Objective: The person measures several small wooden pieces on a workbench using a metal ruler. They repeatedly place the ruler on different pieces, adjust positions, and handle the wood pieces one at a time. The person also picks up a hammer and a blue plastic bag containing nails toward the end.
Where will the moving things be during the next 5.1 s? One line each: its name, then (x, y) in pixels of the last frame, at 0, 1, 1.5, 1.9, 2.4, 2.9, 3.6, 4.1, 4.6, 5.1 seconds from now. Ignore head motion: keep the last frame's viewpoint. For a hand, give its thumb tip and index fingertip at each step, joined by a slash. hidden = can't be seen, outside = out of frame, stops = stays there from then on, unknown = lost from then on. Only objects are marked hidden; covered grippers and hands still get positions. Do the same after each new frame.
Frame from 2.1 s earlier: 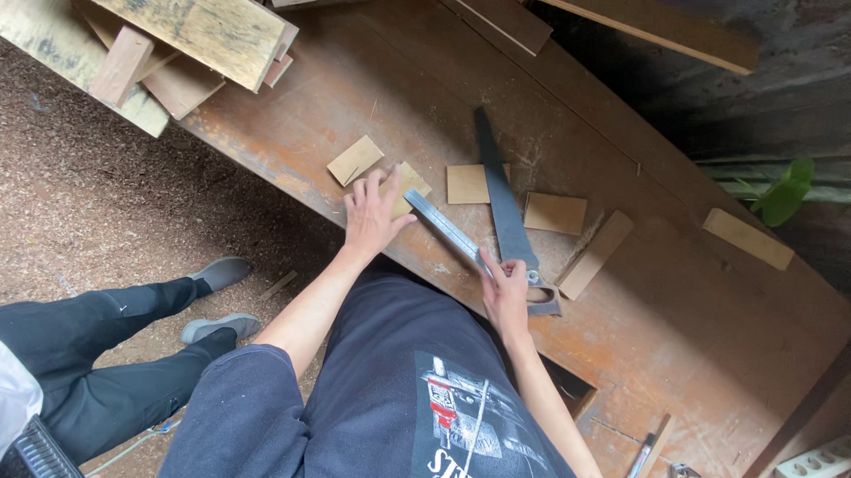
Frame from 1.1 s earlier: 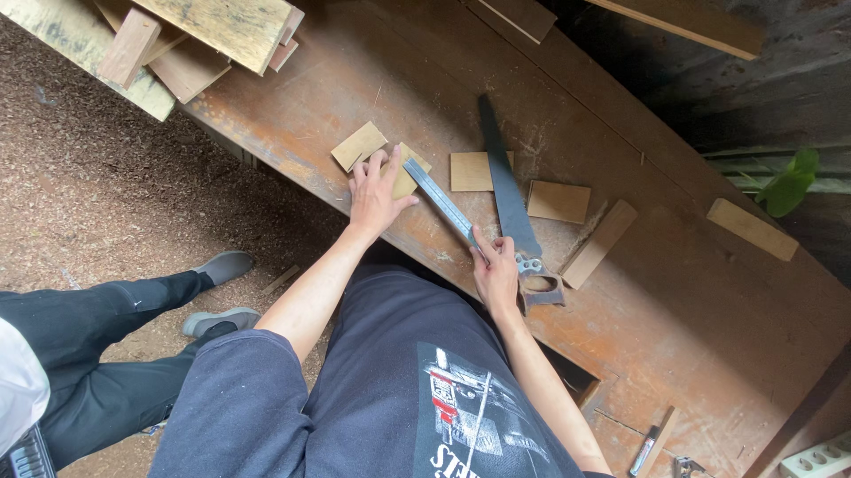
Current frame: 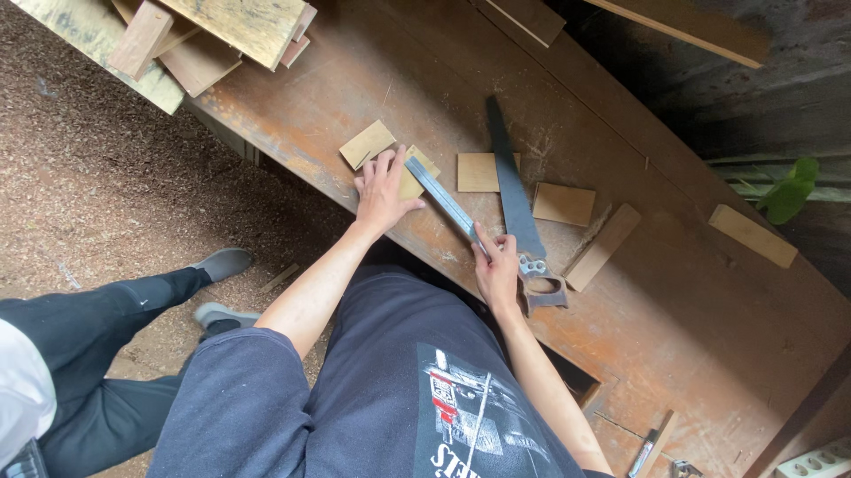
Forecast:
yellowish rectangular wood block: (410, 178) (395, 201) (391, 195) (390, 196) (390, 196) (391, 198) (397, 200) (395, 196) stops
left hand: (424, 208)/(401, 145) (410, 168)/(412, 148) (411, 162)/(412, 153) (411, 162)/(408, 155) (409, 160)/(406, 156) (409, 155)/(405, 156) (417, 168)/(414, 158) (417, 201)/(423, 149) (417, 162)/(420, 147) (419, 199)/(420, 135)

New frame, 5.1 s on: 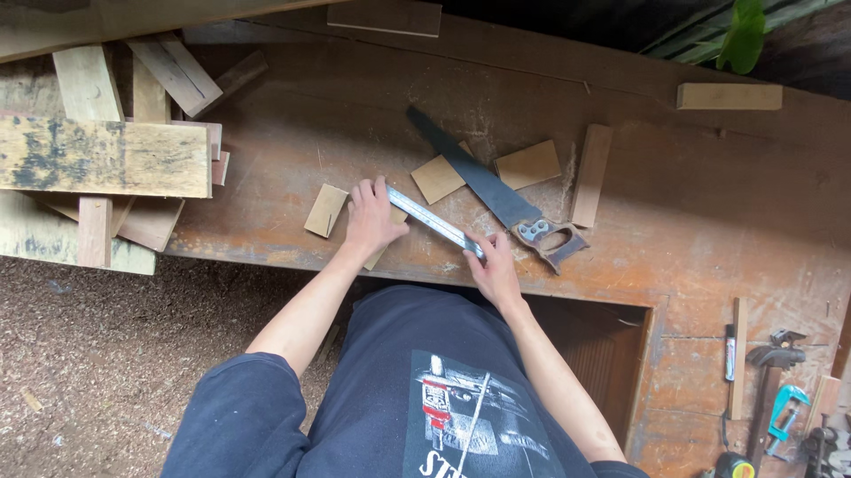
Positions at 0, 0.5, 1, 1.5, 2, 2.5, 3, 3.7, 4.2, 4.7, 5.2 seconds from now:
metal ruler: (433, 223) (460, 197) (419, 227) (426, 229) (444, 211) (437, 220) (430, 207) stops
yellowish rectangular wood block: (380, 235) (353, 210) (332, 212) (334, 210) (342, 211) (384, 229) (388, 229) stops
left hand: (404, 229)/(377, 175) (345, 182)/(362, 171) (310, 181)/(342, 167) (321, 180)/(343, 167) (352, 185)/(342, 164) (407, 217)/(372, 174) (390, 196)/(378, 177) (388, 195)/(384, 181) (389, 194)/(385, 180) (392, 215)/(367, 182) (392, 200)/(382, 191)
right hand: (466, 254)/(467, 233) (485, 248)/(490, 229) (458, 256)/(448, 237) (469, 256)/(458, 236) (473, 251)/(471, 228) (473, 252)/(468, 231) (474, 239)/(463, 218) (479, 234)/(463, 214) stops

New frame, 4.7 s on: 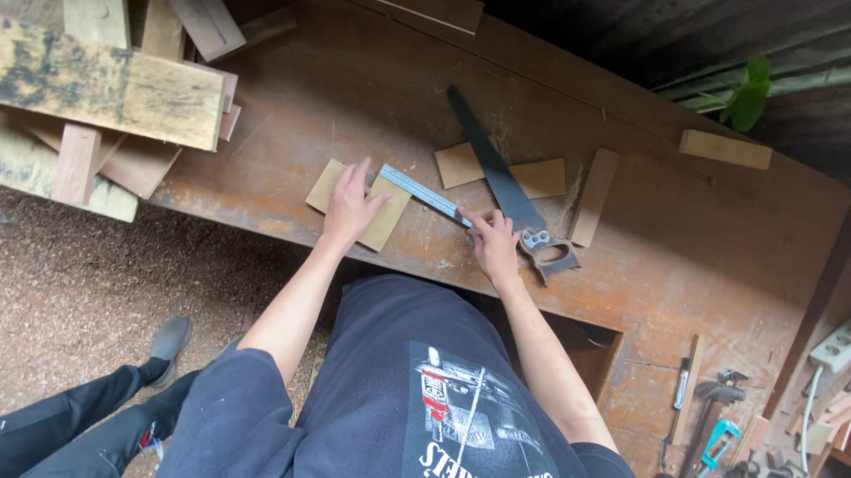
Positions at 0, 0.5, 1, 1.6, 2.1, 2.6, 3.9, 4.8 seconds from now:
metal ruler: (429, 198) (427, 198) (426, 200) (431, 205) (442, 213) (429, 213) (428, 210) (439, 213)
yellowish rectangular wood block: (380, 214) (381, 219) (377, 218) (380, 213) (402, 207) (403, 213) stops
left hand: (387, 199)/(367, 160) (389, 183)/(380, 173) (385, 179)/(379, 172) (388, 213)/(358, 167) (424, 246)/(367, 210) (389, 196)/(377, 170) (388, 188)/(382, 171) (388, 185)/(385, 172)
right hand: (472, 233)/(461, 211) (474, 235)/(459, 214) (475, 236)/(458, 216) (469, 245)/(468, 219) (470, 260)/(473, 237) (464, 250)/(467, 229) (463, 247)/(465, 226) (418, 243)/(443, 208)

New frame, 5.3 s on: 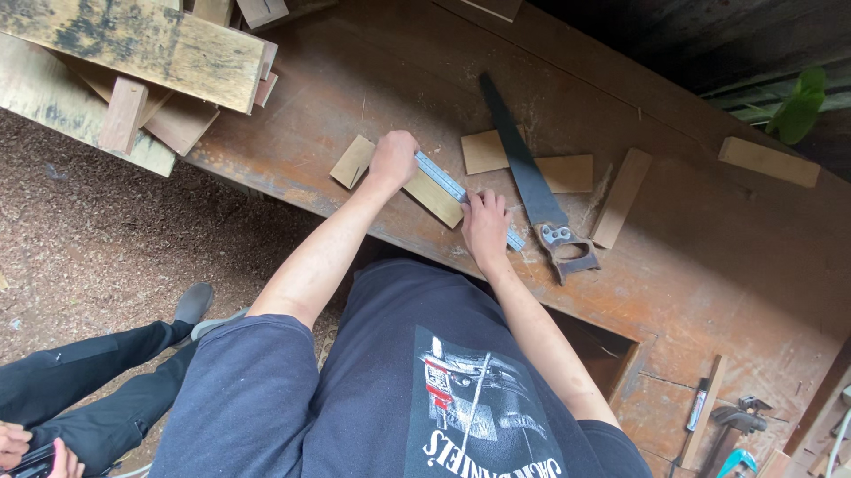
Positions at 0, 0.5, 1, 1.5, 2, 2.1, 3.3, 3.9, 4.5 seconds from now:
metal ruler: (467, 199) (466, 200) (462, 198) (449, 192) (448, 192) (449, 192) (461, 197) (506, 198) (485, 205)
left hand: (412, 161)/(414, 156) (407, 152)/(416, 149) (407, 156)/(416, 142) (399, 206)/(407, 160) (405, 195)/(402, 170) (404, 190)/(403, 170) (410, 224)/(414, 176) (412, 221)/(408, 174) (404, 221)/(403, 181)
right hand: (464, 207)/(469, 192) (465, 207)/(467, 194) (460, 208)/(466, 193) (488, 223)/(488, 202) (492, 210)/(486, 190) (492, 210)/(487, 190) (508, 218)/(505, 199) (504, 247)/(517, 233) (496, 251)/(503, 240)

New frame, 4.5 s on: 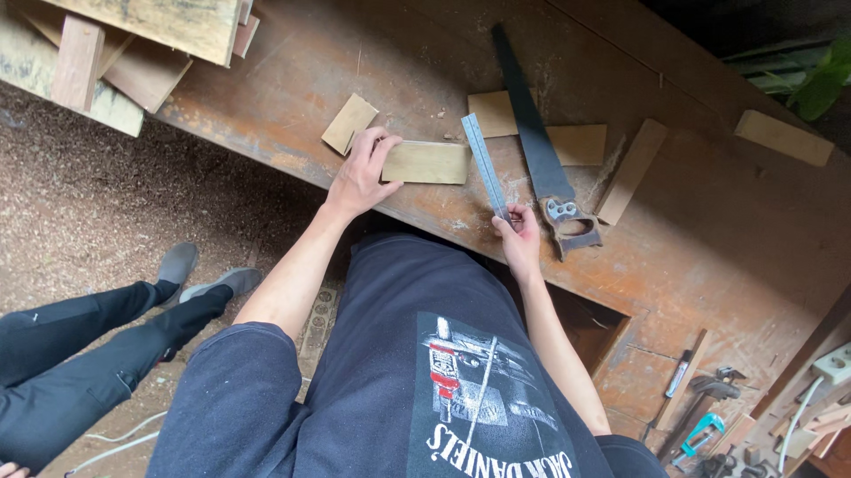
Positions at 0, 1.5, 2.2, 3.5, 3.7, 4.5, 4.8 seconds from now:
metal ruler: (487, 169) (524, 178) (502, 188) (516, 195) (532, 200) (657, 315) (761, 289)
yellowish rectangular wood block: (425, 162) (466, 147) (459, 113) (509, 146) (549, 163) (737, 314) (714, 292)
left hand: (398, 185)/(397, 140) (417, 158)/(407, 153) (413, 144)/(395, 128) (427, 157)/(412, 134) (424, 161)/(422, 128) (449, 153)/(455, 127) (440, 142)/(451, 80)
right hand: (496, 218)/(504, 207) (509, 231)/(518, 222) (504, 229)/(517, 216) (511, 226)/(517, 208) (509, 227)/(524, 209) (558, 291)/(564, 286) (555, 290)/(562, 285)

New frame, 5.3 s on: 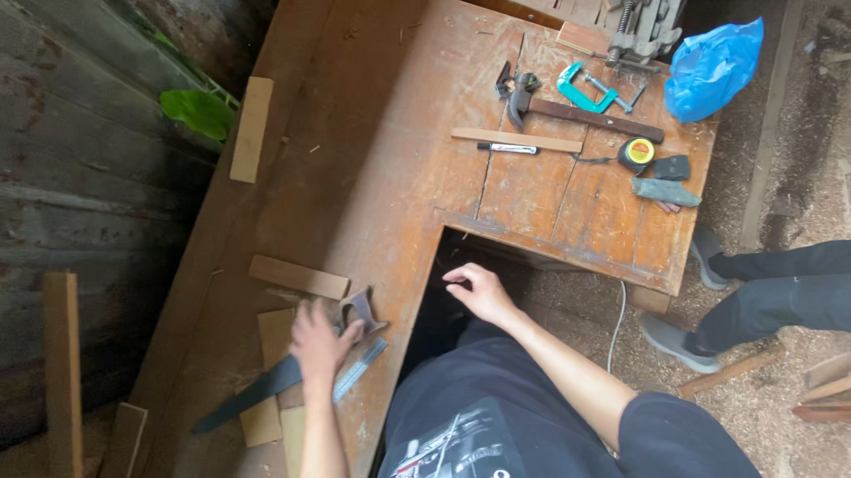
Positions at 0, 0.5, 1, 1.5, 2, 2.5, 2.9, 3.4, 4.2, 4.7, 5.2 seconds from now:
marker pen with black cap: (508, 147) (508, 147) (508, 147) (477, 139) (466, 115) (445, 109) (428, 127) (423, 145) (420, 162) (424, 173) (430, 174)
long thin wooden strip: (517, 139) (517, 139) (517, 139) (482, 137) (477, 116) (497, 115) (448, 140) (438, 157) (440, 165) (445, 174) (452, 174)
claw hammer with wooden handle: (589, 117) (589, 117) (589, 117) (589, 117) (589, 117) (589, 117) (589, 117) (553, 99) (597, 52) (575, 119) (549, 156)
left hand: (361, 324)/(315, 301) (367, 302)/(317, 272) (355, 271)/(307, 252) (397, 227)/(355, 216) (470, 107)/(469, 115) (452, 99)/(434, 81) (442, 118)/(451, 133) (423, 131)/(436, 147) (428, 145)/(439, 156) (435, 158)/(440, 168) (444, 157)/(439, 170)
right hand: (450, 288)/(448, 278) (499, 222)/(499, 211) (514, 150)/(519, 120) (490, 150)/(492, 137) (483, 129)/(472, 128) (507, 138)/(509, 119) (470, 157)/(465, 138) (547, 124)/(548, 101) (569, 84)/(576, 90) (546, 150)/(557, 161) (523, 177)/(527, 186)

